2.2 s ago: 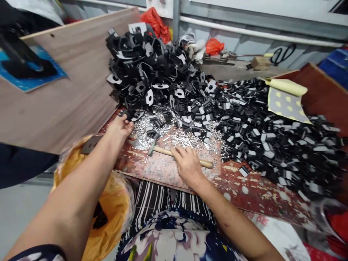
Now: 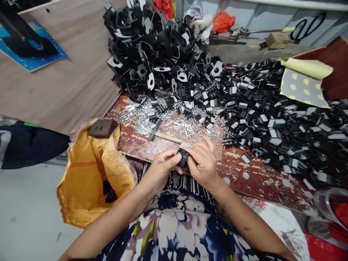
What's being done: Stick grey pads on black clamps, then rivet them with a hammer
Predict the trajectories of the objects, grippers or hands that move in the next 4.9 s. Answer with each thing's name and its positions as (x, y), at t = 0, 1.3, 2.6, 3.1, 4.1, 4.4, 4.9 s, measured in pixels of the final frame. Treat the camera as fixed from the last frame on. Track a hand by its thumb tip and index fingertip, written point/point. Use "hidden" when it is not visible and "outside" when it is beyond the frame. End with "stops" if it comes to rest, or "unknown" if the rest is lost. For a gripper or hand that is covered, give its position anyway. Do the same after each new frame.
wooden-handled hammer with green head: (175, 140) (175, 140) (175, 140) (175, 140) (180, 143) (183, 145) (169, 162)
black clamp with grey pad: (183, 154) (189, 161) (166, 153) (166, 151) (141, 159) stops
small black clip piece: (184, 156) (188, 164) hidden hidden hidden hidden hidden
left hand: (185, 156)/(186, 160) (187, 166)/(183, 173) (162, 150)/(164, 155) (163, 152)/(160, 160) (137, 154)/(144, 158) (139, 152)/(146, 159) (137, 151)/(141, 163)
right hand: (191, 152)/(181, 150) (197, 158)/(195, 158) (175, 158)/(166, 160) (159, 167)/(159, 173) (190, 149)/(193, 148) (193, 154)/(193, 152) (189, 169)/(177, 157)

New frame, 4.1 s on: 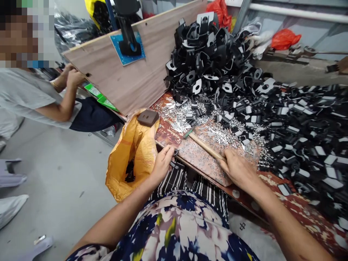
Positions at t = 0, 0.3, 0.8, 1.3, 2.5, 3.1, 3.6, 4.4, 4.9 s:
wooden-handled hammer with green head: (209, 150) (213, 153) (200, 164) (211, 155) (215, 149) stops
black clamp with grey pad: (175, 154) (175, 152) (174, 153) (156, 156) hidden hidden hidden hidden hidden
black clamp with grey pad: hidden hidden hidden hidden (204, 157) (201, 157) (202, 154) (214, 155) (194, 140)
small black clip piece: hidden hidden hidden hidden hidden hidden (254, 127) (214, 157) (193, 145)
left hand: (175, 148)/(176, 153) (175, 147)/(177, 154) (173, 145)/(173, 157) (151, 145)/(153, 146) (201, 146)/(202, 149) (198, 160)/(199, 161) (202, 159)/(198, 164) (215, 157)/(214, 162) (195, 147)/(194, 150)
right hand: (221, 158)/(223, 159) (225, 165)/(223, 163) (221, 178)/(212, 162) (225, 162)/(219, 157) (221, 153)/(212, 156) (232, 124)/(224, 124) (250, 129)/(243, 125) (219, 157)/(210, 148) (213, 129)/(208, 129)

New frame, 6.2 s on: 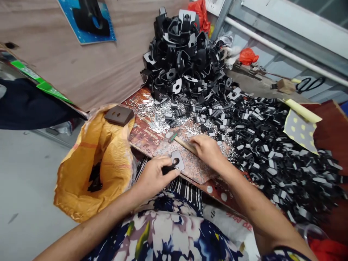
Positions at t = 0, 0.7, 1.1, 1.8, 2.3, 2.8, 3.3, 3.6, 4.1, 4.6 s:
black clamp with grey pad: (175, 163) (172, 154) (173, 159) (176, 161) (174, 166) (177, 164) (179, 164) (184, 166) (174, 173) (173, 172)
left hand: (178, 172)/(168, 178) (167, 157)/(166, 160) (174, 155)/(172, 160) (169, 155)/(170, 162) (172, 157)/(173, 160) (172, 157)/(171, 161) (174, 156)/(173, 160) (177, 157)/(175, 162) (175, 161)/(176, 162) (174, 161)/(175, 165)
right hand: (190, 147)/(188, 152) (193, 154)/(190, 155) (182, 161)/(178, 163) (194, 155)/(191, 159) (183, 163)/(181, 165) (191, 162)/(195, 152) (195, 160)/(195, 159) (209, 156)/(203, 154) (182, 170)/(177, 166) (182, 168)/(177, 165)

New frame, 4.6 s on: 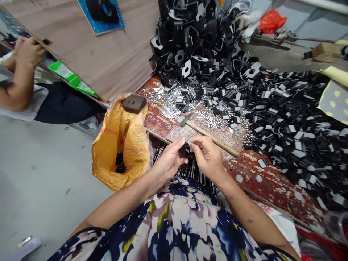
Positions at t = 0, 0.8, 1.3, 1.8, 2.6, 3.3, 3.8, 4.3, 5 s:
wooden-handled hammer with green head: (209, 136) (209, 136) (206, 135) (217, 138) (199, 140) (205, 146) stops
black clamp with grey pad: (186, 149) (186, 151) (164, 150) (166, 140) (149, 142) hidden hidden hidden hidden
black clamp with grey pad: hidden hidden hidden hidden hidden (234, 70) (200, 135) (202, 143) (216, 141)
small black clip piece: hidden hidden hidden hidden hidden hidden hidden (232, 118) (217, 140)
left hand: (187, 138)/(188, 144) (186, 150)/(181, 153) (164, 140)/(164, 143) (166, 132)/(166, 142) (144, 131)/(146, 134) (181, 145)/(182, 153) (198, 136)/(197, 142) (199, 141)/(198, 149) (220, 143)/(217, 146)
right hand: (195, 145)/(190, 142) (185, 153)/(179, 154) (212, 141)/(217, 141) (220, 152)/(216, 136) (208, 145)/(203, 139) (229, 81)/(223, 79) (228, 132)/(221, 128) (233, 123)/(230, 114) (220, 139)/(213, 136)

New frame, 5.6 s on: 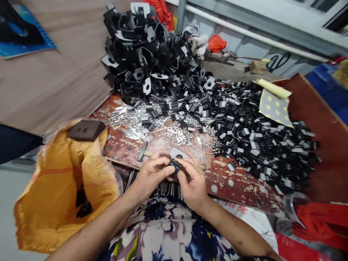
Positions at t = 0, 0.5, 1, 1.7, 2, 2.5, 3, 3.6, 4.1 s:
wooden-handled hammer with green head: (152, 155) (152, 155) (152, 155) (152, 155) (152, 155) (152, 155) (152, 155) (174, 159) (164, 168)
black clamp with grey pad: (177, 161) (172, 158) (170, 160) (155, 164) (147, 162) (150, 170) (150, 168) (130, 176) (133, 168)
left hand: (177, 167)/(175, 171) (172, 168)/(170, 168) (173, 166)/(167, 174) (153, 170)/(148, 177) (137, 164)/(140, 168) (147, 161)/(150, 165) (145, 165)/(146, 170) (125, 166)/(131, 169) (129, 160)/(131, 170)
right hand: (180, 171)/(172, 161) (197, 132)/(195, 136) (174, 162)/(173, 165) (163, 143)/(160, 142) (172, 141)/(167, 143) (154, 165)/(151, 169) (151, 173)/(146, 177) (176, 160)/(179, 159) (175, 170)/(162, 160)

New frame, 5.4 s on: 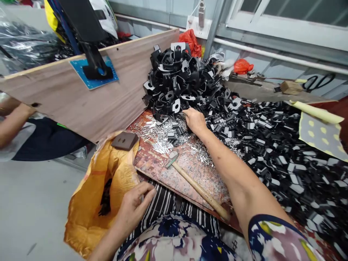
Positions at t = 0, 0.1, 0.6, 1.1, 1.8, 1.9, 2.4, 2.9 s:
black clamp with grey pad: (185, 113) (190, 112) (193, 182) (186, 187) (190, 190) (190, 191) (207, 189) (206, 191)
small black clip piece: hidden hidden hidden hidden (212, 176) (211, 175) (209, 192) (206, 194)
left hand: (154, 190)/(152, 198) (158, 191)/(157, 198) (189, 191)/(191, 194) (179, 184)/(185, 188) (183, 191)/(184, 188) (184, 193)/(184, 190) (211, 197)/(206, 198) (210, 197)/(207, 200)
right hand: (188, 115)/(183, 112) (197, 111)/(192, 109) (197, 174)/(191, 175) (219, 151)/(207, 146) (223, 188)/(210, 173) (219, 184)/(206, 171) (213, 187)/(203, 184) (210, 191)/(199, 183)

